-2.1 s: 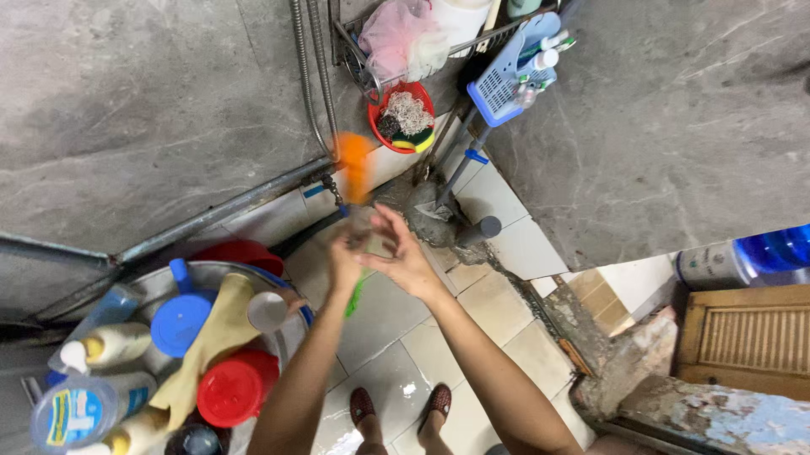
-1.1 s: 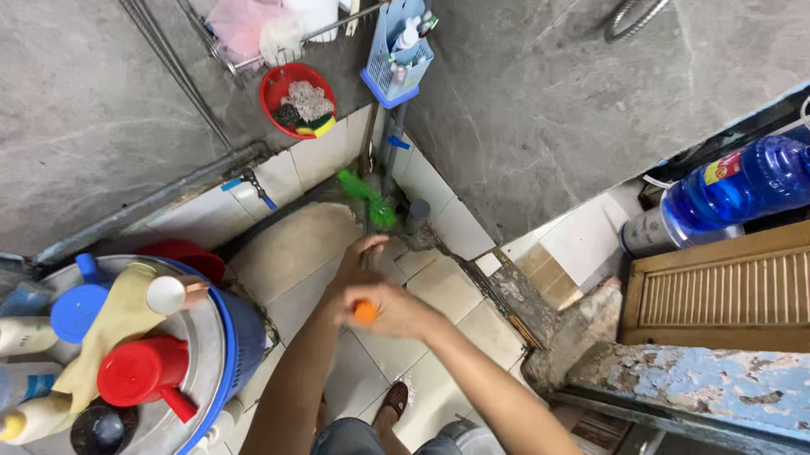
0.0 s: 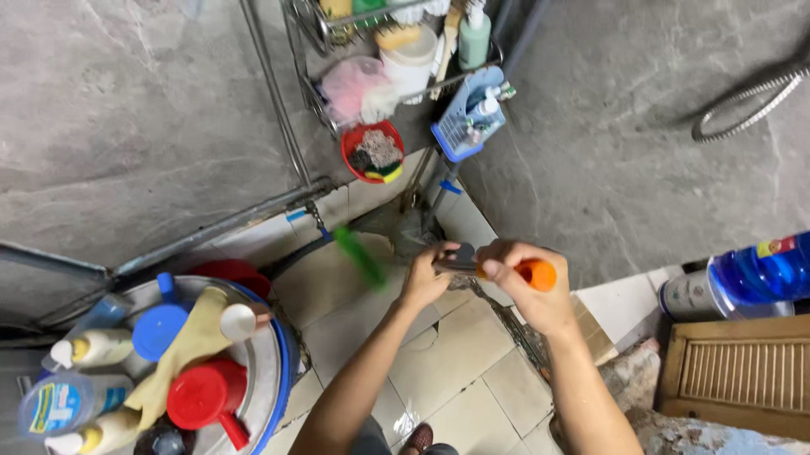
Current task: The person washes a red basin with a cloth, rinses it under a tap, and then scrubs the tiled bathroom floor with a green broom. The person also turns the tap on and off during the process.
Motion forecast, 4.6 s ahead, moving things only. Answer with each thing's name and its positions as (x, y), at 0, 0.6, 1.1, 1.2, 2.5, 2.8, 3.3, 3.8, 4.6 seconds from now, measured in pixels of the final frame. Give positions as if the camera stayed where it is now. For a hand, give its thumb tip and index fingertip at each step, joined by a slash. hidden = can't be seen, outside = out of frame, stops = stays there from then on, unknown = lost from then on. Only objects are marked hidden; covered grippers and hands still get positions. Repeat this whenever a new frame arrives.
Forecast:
green broom with orange-tipped handle: (445, 264) (414, 254) (479, 315) (461, 313) (475, 303) (427, 260) (284, 322) outside outside
left hand: (452, 256)/(453, 248) (424, 257)/(426, 239) (469, 306)/(480, 305) (465, 293)/(466, 292) (476, 295)/(480, 295) (436, 261)/(433, 255) (287, 358)/(281, 349) outside outside
right hand: (490, 265)/(507, 279) (391, 262)/(400, 264) (529, 293)/(534, 299) (514, 331)/(520, 337) (529, 307)/(535, 317) (421, 279)/(422, 264) (209, 426)/(209, 412) outside outside

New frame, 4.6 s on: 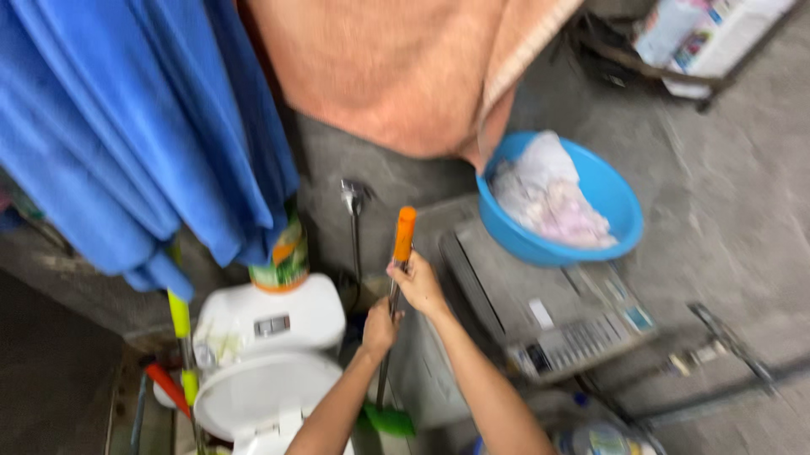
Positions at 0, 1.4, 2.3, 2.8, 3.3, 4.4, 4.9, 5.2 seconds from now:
left hand: (402, 307)/(393, 297) (490, 323)/(497, 315) outside outside outside outside/(685, 453) outside outside
right hand: (389, 262)/(393, 252) (524, 333)/(517, 324) outside outside outside outside outside outside

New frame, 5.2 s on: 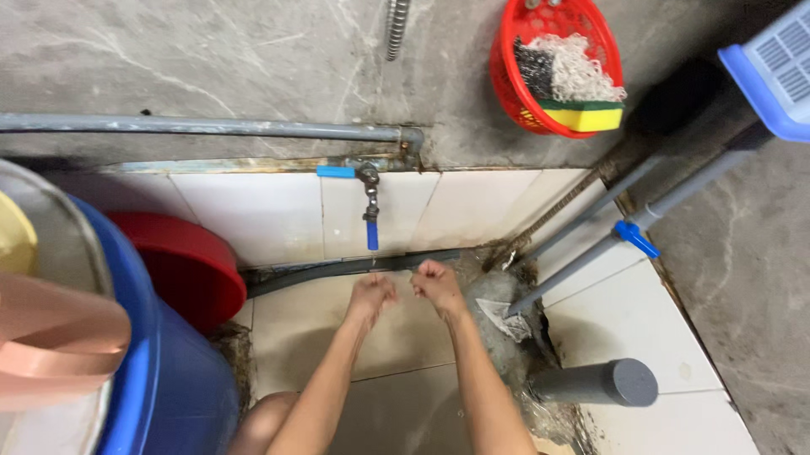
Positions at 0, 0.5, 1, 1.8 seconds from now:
left hand: (390, 282)/(388, 285) (431, 342)/(409, 320) (506, 380)/(487, 348) outside
right hand: (412, 281)/(419, 282) (431, 347)/(442, 316) (509, 396)/(523, 350) unknown

